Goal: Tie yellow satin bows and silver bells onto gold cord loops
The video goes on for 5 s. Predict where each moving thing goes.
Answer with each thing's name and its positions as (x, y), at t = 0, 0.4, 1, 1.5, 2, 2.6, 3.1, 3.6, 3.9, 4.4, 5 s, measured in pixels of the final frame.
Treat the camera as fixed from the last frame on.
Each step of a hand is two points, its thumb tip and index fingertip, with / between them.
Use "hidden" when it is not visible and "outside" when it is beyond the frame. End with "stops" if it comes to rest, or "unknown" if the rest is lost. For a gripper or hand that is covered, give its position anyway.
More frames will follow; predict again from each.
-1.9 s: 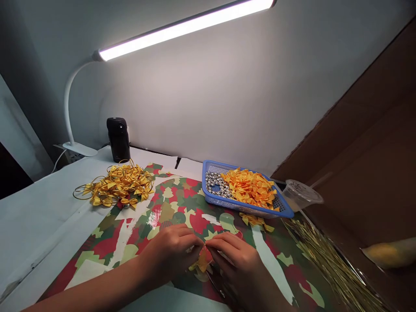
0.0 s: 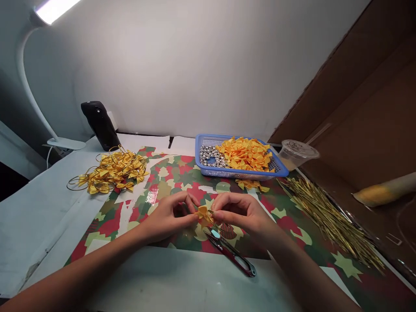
yellow satin bow with bell and gold cord loop: (204, 216) (209, 229) (200, 210) (205, 220) (203, 223) stops
left hand: (202, 218)/(191, 218) (210, 226)/(200, 213) (198, 209)/(195, 203) (203, 222)/(209, 224) (199, 222)/(206, 224) (196, 222)/(205, 227) stops
right hand: (213, 212)/(216, 217) (214, 216)/(217, 220) (212, 218)/(216, 222) (214, 206)/(217, 212) (212, 225)/(213, 232) (207, 222)/(209, 229) (207, 221)/(208, 229) (206, 221)/(205, 230) (209, 224)/(210, 231) (208, 220)/(208, 228) (207, 221)/(207, 228)

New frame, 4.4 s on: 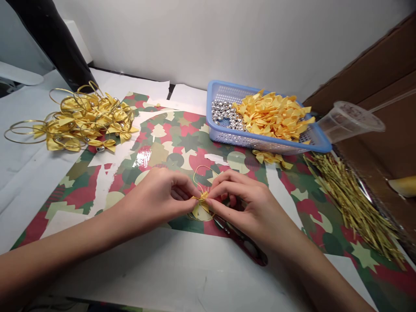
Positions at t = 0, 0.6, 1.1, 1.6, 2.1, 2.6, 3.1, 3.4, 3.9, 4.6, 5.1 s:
yellow satin bow with bell and gold cord loop: (202, 203) (200, 202) (200, 203) (200, 203) (199, 203) (198, 201) (199, 200) (199, 201) (199, 210) (183, 176) (156, 152)
left hand: (194, 202)/(201, 207) (194, 202)/(201, 206) (192, 203)/(199, 207) (192, 202)/(199, 207) (193, 202)/(198, 207) (191, 205)/(200, 206) (199, 203)/(199, 205) (195, 202)/(197, 204) (194, 209)/(194, 209) (181, 176)/(179, 177) (163, 152)/(161, 152)
right hand: (210, 198)/(209, 208) (208, 198)/(208, 208) (208, 198)/(205, 205) (207, 198)/(206, 206) (208, 199)/(205, 206) (207, 197)/(205, 205) (207, 199)/(206, 208) (207, 199)/(207, 209) (211, 193)/(202, 197) (239, 215)/(253, 231) unknown

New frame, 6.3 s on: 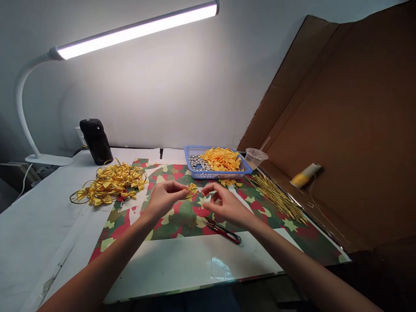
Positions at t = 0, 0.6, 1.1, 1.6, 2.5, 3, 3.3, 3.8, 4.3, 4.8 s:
yellow satin bow with bell and gold cord loop: (192, 191) (187, 185) (184, 181) (174, 175) (189, 179) (191, 179) stops
left hand: (191, 191)/(188, 191) (187, 185)/(182, 185) (181, 182)/(179, 183) (170, 177)/(170, 177) (188, 183)/(181, 178) (189, 184)/(183, 181) (189, 185)/(184, 181) (190, 185)/(184, 181) (191, 186)/(188, 182) (192, 185)/(184, 184)
right hand: (201, 202)/(201, 194) (181, 207)/(182, 204) (179, 212)/(180, 215) (236, 192)/(230, 191) (209, 180)/(211, 181) (208, 179)/(209, 180) (208, 180)/(209, 181) (206, 178)/(207, 180) stops

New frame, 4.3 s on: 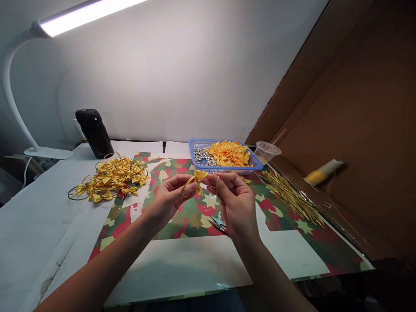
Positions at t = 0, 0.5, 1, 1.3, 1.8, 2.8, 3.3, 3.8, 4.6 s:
left hand: (196, 185)/(193, 180) (197, 184)/(187, 183) (196, 189)/(188, 187) (197, 192)/(194, 188) (197, 191)/(195, 190) (202, 185)/(187, 184) (201, 185)/(187, 185) (200, 185)/(190, 182) (200, 185)/(191, 183)
right hand: (214, 175)/(215, 178) (212, 178)/(213, 181) (209, 187)/(205, 187) (208, 188)/(201, 188) (209, 186)/(199, 188) (218, 179)/(220, 179) (217, 181)/(218, 181) (216, 184)/(212, 185) (217, 184)/(212, 184)

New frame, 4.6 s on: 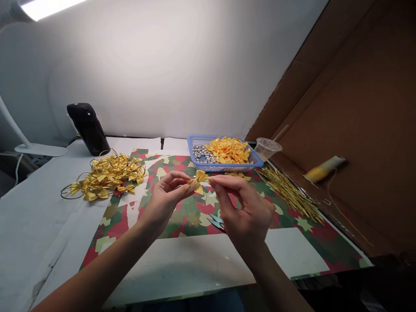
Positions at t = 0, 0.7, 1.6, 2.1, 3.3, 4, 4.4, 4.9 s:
left hand: (197, 184)/(188, 181) (196, 182)/(189, 181) (199, 183)/(197, 178) (199, 183)/(197, 177) (199, 184)/(196, 178) (199, 186)/(198, 181) stops
right hand: (216, 183)/(211, 184) (209, 174)/(210, 176) (213, 176)/(213, 178) (212, 177)/(213, 178) (214, 182)/(217, 183) stops

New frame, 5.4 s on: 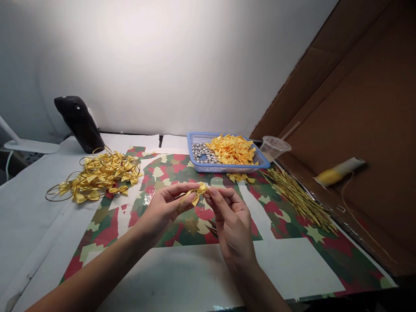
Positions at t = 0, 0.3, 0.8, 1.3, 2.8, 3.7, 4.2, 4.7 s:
yellow satin bow with bell and gold cord loop: (200, 192) (200, 192) (200, 191) (201, 192) (202, 194) (206, 187) (202, 180) (205, 185)
left hand: (198, 194)/(198, 188) (199, 194)/(186, 194) (200, 194)/(188, 194) (200, 197)/(196, 192) (203, 197)/(187, 199) (202, 196)/(199, 199) (200, 184)/(191, 190) (202, 188)/(197, 191)
right hand: (212, 189)/(211, 192) (213, 189)/(213, 191) (214, 190)/(215, 192) (213, 191)/(214, 191) (216, 194)/(221, 196) (225, 201)/(222, 192) (206, 183)/(209, 183) (210, 188)/(209, 189)

